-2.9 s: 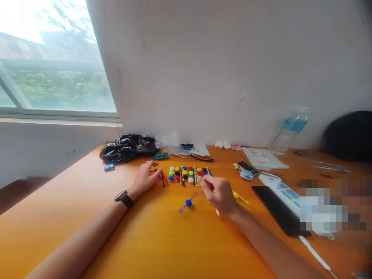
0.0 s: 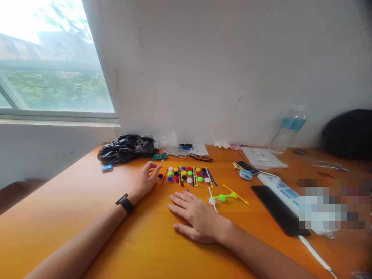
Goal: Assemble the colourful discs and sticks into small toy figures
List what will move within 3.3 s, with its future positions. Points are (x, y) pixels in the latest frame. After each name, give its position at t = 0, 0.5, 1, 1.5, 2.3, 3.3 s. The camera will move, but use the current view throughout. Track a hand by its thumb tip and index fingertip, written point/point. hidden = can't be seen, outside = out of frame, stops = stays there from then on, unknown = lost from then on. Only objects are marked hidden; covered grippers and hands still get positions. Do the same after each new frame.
blue disc with purple stick: (188, 191) hidden hidden hidden (222, 200) (222, 200)
white disc with white stick: (212, 201) (213, 194) hidden hidden (226, 199) (226, 199)
green disc with green stick: (222, 198) (222, 198) (226, 196) (227, 195) stops
black stick: (156, 167) (155, 163) (159, 171) (158, 168) hidden (184, 196)
black disc: (160, 176) (160, 176) (160, 175) (160, 170) (183, 201) (188, 201)
left hand: (161, 166)/(158, 170) (154, 165)/(155, 163) (163, 177)/(162, 174) (163, 172)/(163, 172) (186, 205)/(186, 205) (187, 202)/(186, 199)
right hand: (175, 231)/(167, 208) (185, 222)/(182, 199) (213, 210)/(199, 190) (215, 202)/(201, 186) (186, 198)/(188, 202) (193, 194)/(188, 196)

